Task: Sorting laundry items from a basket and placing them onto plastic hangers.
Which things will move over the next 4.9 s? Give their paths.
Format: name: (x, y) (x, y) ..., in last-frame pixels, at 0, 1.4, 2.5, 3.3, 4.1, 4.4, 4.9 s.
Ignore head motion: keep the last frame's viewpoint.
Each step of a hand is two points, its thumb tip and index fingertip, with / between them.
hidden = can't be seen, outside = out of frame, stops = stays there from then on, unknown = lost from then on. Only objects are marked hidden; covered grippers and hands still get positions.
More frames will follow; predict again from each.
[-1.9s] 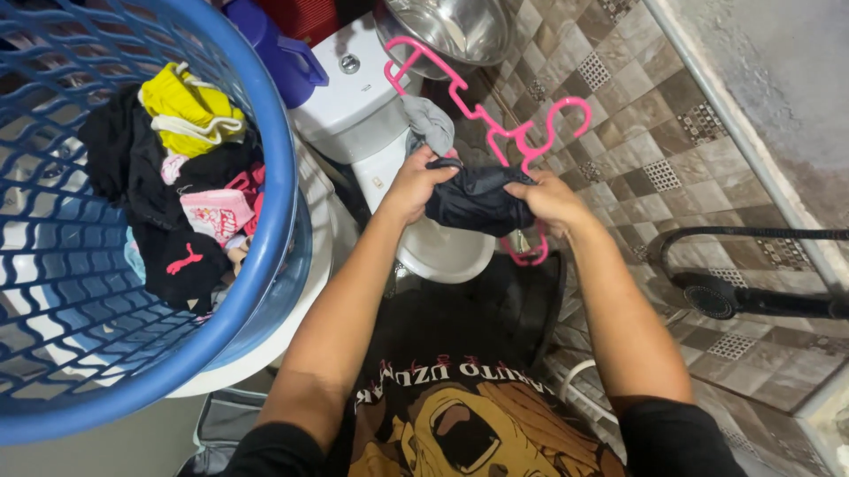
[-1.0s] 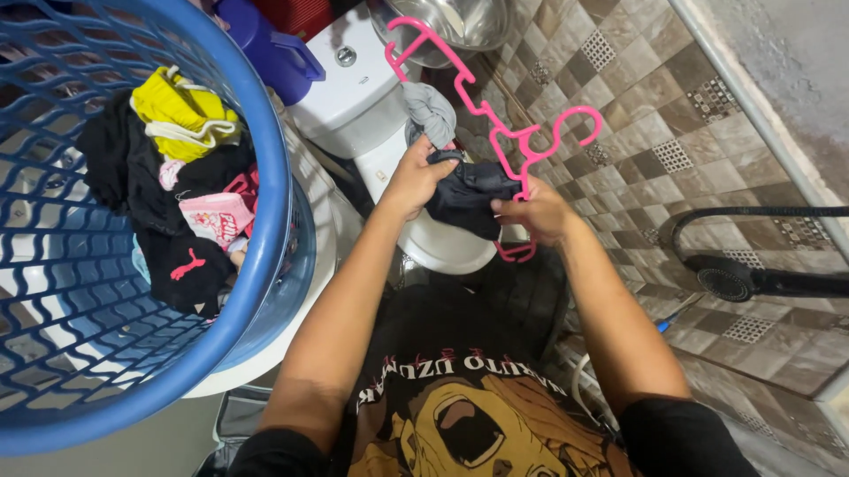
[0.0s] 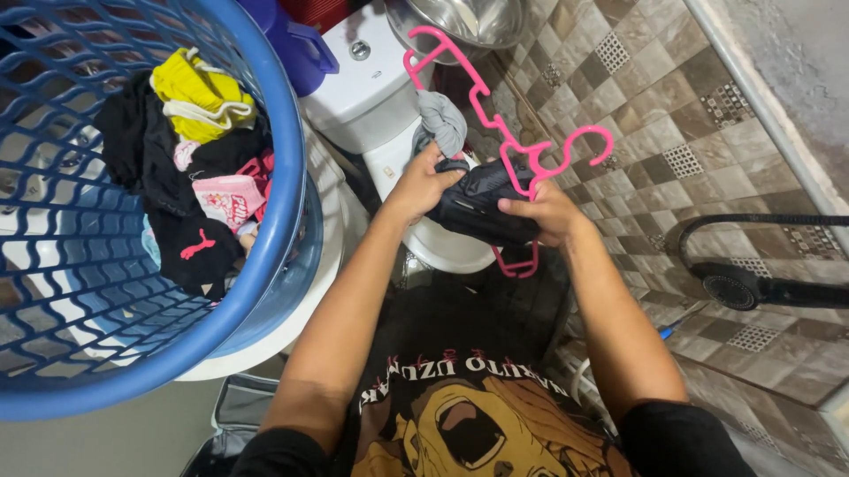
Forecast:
pink plastic hanger: (508, 146) (505, 143) (523, 136) (537, 113) (553, 104) (551, 99) (584, 78)
gray underwear: (442, 122) (446, 121) (471, 106) (465, 103) (477, 89) (480, 88) (509, 52)
black underwear: (483, 205) (487, 205) (496, 186) (503, 171) (493, 164) (493, 178) (500, 189)
left hand: (464, 175)/(466, 147) (482, 214)/(483, 172) (502, 189)/(482, 178) (453, 173)/(448, 160) (410, 153)/(414, 152) (472, 220)/(454, 213) (430, 198)/(424, 182)
right hand: (501, 205)/(488, 171) (485, 204)/(478, 185) (505, 162)/(494, 164) (531, 136)/(520, 139) (562, 118)/(545, 136) (558, 114)/(542, 130) (587, 100)/(570, 117)

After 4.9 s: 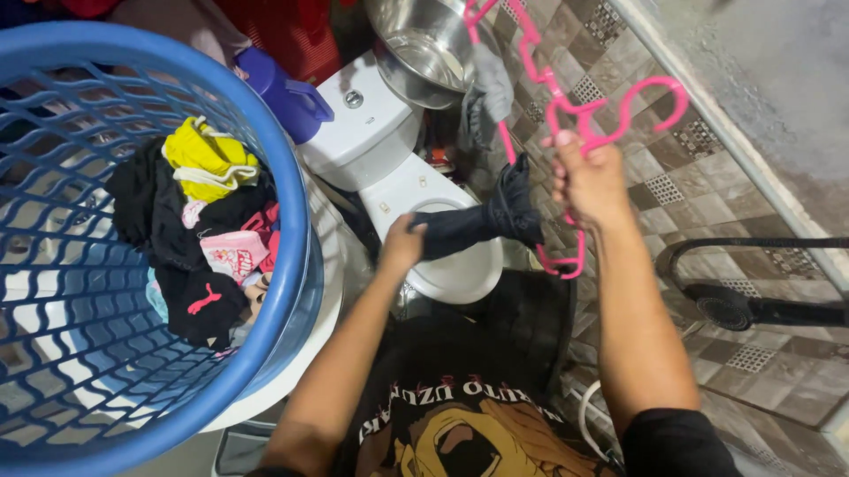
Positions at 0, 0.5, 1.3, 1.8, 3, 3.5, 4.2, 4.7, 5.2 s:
pink plastic hanger: (557, 117) (547, 110) (520, 113) (495, 124) (292, 81) (377, 124) (552, 221) (595, 194) (561, 125)
gray underwear: (487, 95) (431, 109) (435, 102) (421, 108) (199, 55) hidden hidden hidden (486, 97)
black underwear: (488, 217) (500, 211) (496, 201) (459, 161) (265, 120) hidden hidden hidden hidden
black Reebok underwear: (168, 223) (168, 223) (168, 223) (168, 223) (101, 221) (59, 221) (320, 160) (562, 150) (498, 172)
left hand: (421, 228)/(415, 213) (477, 232)/(477, 215) (451, 208)/(466, 176) (472, 185)/(450, 138) (164, 220)/(157, 217) outside outside (591, 5)/outside (478, 169)/(468, 159)
right hand: (561, 137)/(547, 151) (549, 136)/(531, 149) (526, 132)/(510, 145) (502, 142)/(488, 160) (295, 108)/(287, 97) (357, 118)/(375, 99) (564, 112)/(550, 99) (598, 158)/(594, 152) (565, 121)/(561, 135)

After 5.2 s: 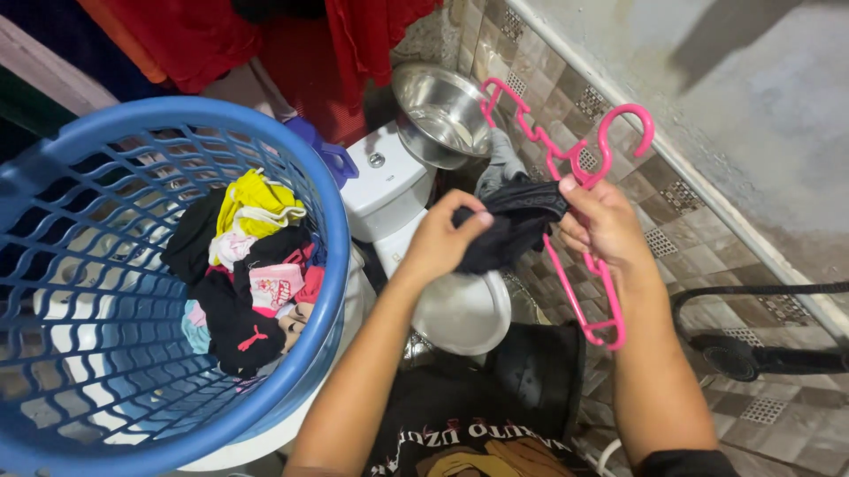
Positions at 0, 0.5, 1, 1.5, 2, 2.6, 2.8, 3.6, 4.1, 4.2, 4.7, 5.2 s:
pink plastic hanger: (564, 186) (565, 188) (530, 209) (551, 180) (537, 192) (544, 189) (543, 181) (541, 216) (589, 184) (583, 176) (549, 189) (518, 188)
gray underwear: (500, 162) (519, 181) (514, 172) (508, 162) (483, 177) (481, 149) (479, 145) (507, 158) (519, 164) (520, 159) (488, 171) (461, 183)
black underwear: hidden (533, 215) (527, 206) (519, 196) (506, 197) (500, 188) (497, 184) (523, 184) (536, 185) (539, 178) (503, 192) (491, 196)
black Reebok underwear: (511, 223) (446, 291) (502, 241) (471, 236) (500, 277) (470, 280) (512, 287) (505, 250) (501, 251) (501, 242) (536, 249) (512, 242)
left hand: (493, 221)/(483, 212) (491, 241)/(485, 236) (510, 230)/(517, 175) (480, 224)/(477, 221) (519, 221)/(526, 235) (512, 240)/(517, 241) (531, 241)/(543, 230) (514, 200)/(530, 188) (444, 225)/(442, 195) (440, 221)/(437, 210) (526, 250)/(530, 223) (515, 231)/(524, 197)
right hand: (567, 182)/(564, 194) (562, 183)/(555, 177) (517, 242)/(522, 188) (535, 186)/(532, 175) (540, 198)/(526, 196) (556, 204)/(541, 204) (553, 199)/(539, 194) (514, 271)/(525, 255) (555, 254)/(572, 237) (565, 243)/(571, 230) (565, 232)/(552, 236) (536, 249)/(545, 256)

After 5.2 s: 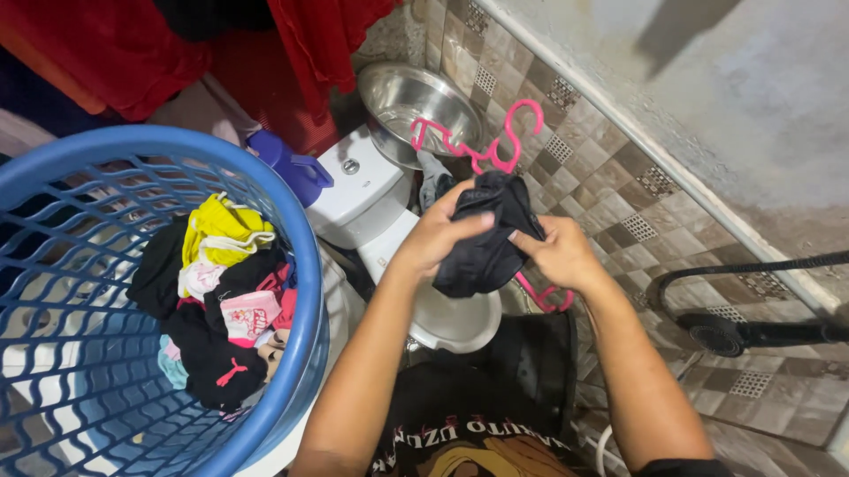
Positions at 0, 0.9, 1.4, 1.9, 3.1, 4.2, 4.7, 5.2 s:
pink plastic hanger: (491, 179) (486, 184) (475, 183) (463, 192) (452, 201) (453, 187) (484, 185) (497, 175)
gray underwear: (432, 179) (420, 177) (394, 185) (394, 204) (392, 226) (391, 213) (416, 194) (419, 181)
black underwear: (464, 190) (442, 200) (418, 201) (420, 219) (416, 218) (412, 218) (435, 206) (439, 192)
black Reebok underwear: (487, 236) (498, 268) (479, 256) (487, 268) (478, 263) (481, 255) (498, 240) (496, 232)
left hand: (488, 224)/(495, 189) (478, 236)/(483, 213) (445, 216)/(453, 220) (460, 257)/(460, 231) (448, 249)/(455, 220) (450, 223)/(473, 230) (481, 244)/(471, 241) (430, 225)/(436, 222)
right hand: (514, 239)/(524, 245) (512, 250)/(509, 241) (507, 258)/(496, 246) (495, 249)/(491, 252) (489, 273)/(486, 261) (496, 257)/(486, 254) (508, 233)/(500, 235) (524, 226)/(517, 225)

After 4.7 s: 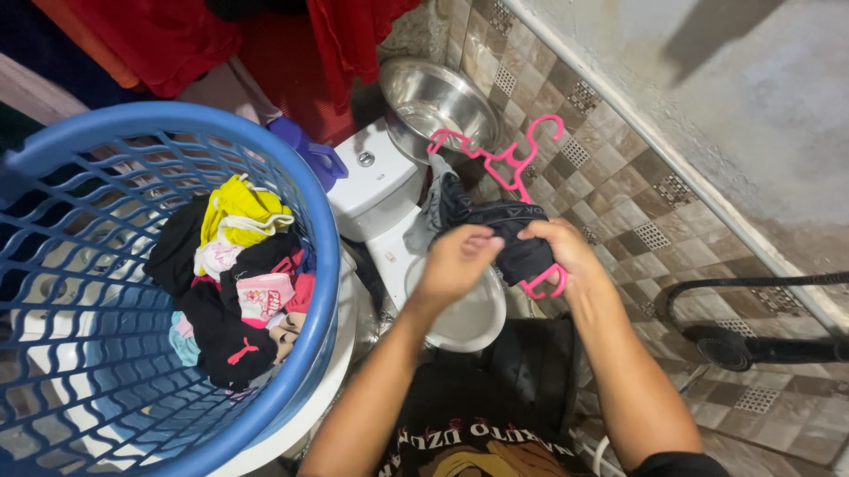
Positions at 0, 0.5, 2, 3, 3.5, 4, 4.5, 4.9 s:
pink plastic hanger: (504, 183) (518, 174) (543, 161) (588, 162) (577, 146) (541, 155) (517, 155) (525, 163)
gray underwear: (435, 188) (439, 175) (469, 158) (515, 154) (500, 126) (449, 150) (438, 143) (449, 141)
black underwear: (454, 201) (458, 187) (482, 180) (522, 171) (497, 169) (470, 177) (458, 170) (474, 172)
black Reebok underwear: (515, 238) (513, 231) (516, 229) (514, 231) (533, 231) (482, 233) (491, 223) (491, 226)
left hand: (498, 242)/(488, 238) (448, 220)/(454, 217) (463, 257)/(451, 264) (414, 267)/(403, 277) (509, 294)/(484, 217) (446, 247)/(441, 240) (473, 237)/(474, 224) (457, 201)/(464, 188)
right hand: (525, 232)/(517, 234) (541, 226)/(534, 225) (540, 217)/(533, 207) (584, 189)/(572, 200) (576, 192)/(566, 208) (554, 217)/(549, 236) (538, 221)/(535, 243) (545, 238)/(544, 254)

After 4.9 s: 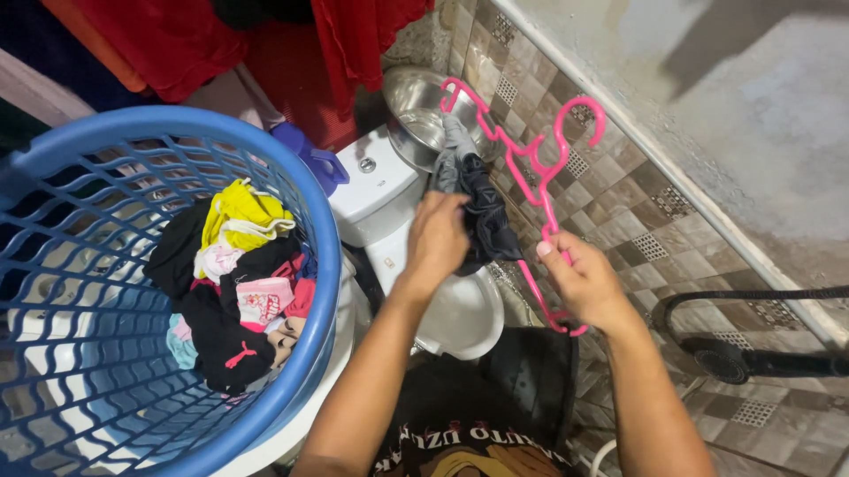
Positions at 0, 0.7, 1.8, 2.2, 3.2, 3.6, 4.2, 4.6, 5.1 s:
pink plastic hanger: (524, 175) (485, 211) (302, 164) (309, 151) (323, 155) (327, 160) (323, 167) (330, 167) (319, 168)
gray underwear: (451, 152) (420, 196) (249, 135) (254, 120) (261, 121) (267, 124) (264, 127) (275, 132) (262, 131)
black underwear: (475, 183) (442, 220) (280, 167) (287, 154) (292, 152) (297, 154) (293, 157) (300, 162) (291, 163)
black Reebok underwear: (491, 236) (429, 242) hidden hidden hidden hidden hidden hidden hidden
blue laundry basket: (157, 294) (157, 294) (161, 290) (164, 279) (176, 282) (182, 285) (171, 298) (178, 296) (169, 299)
yellow garment with white trim: (245, 216) (245, 216) (245, 216) (198, 210) (41, 285) (41, 285) (41, 285) (82, 402) (141, 370)
coral pink garment: (302, 297) (302, 297) (302, 297) (237, 291) (115, 351) (115, 351) hidden hidden hidden
pale pink garment: (218, 261) (218, 261) (218, 261) (136, 240) hidden hidden hidden (230, 309) (268, 311)
left hand: (458, 211)/(465, 198) (504, 227)/(487, 222) (279, 350)/(286, 268) (213, 251)/(202, 227) (245, 277)/(244, 277) (143, 262)/(142, 254) (236, 248)/(236, 227) (217, 414)/(219, 381) (251, 271)/(250, 256)
right hand: (543, 248)/(542, 263) (489, 245)/(486, 246) (294, 200)/(293, 161) (295, 216)/(306, 137) (315, 219)/(326, 146) (316, 219)/(330, 148) (309, 227)/(320, 150) (312, 229)/(326, 154) (302, 228)/(312, 151)

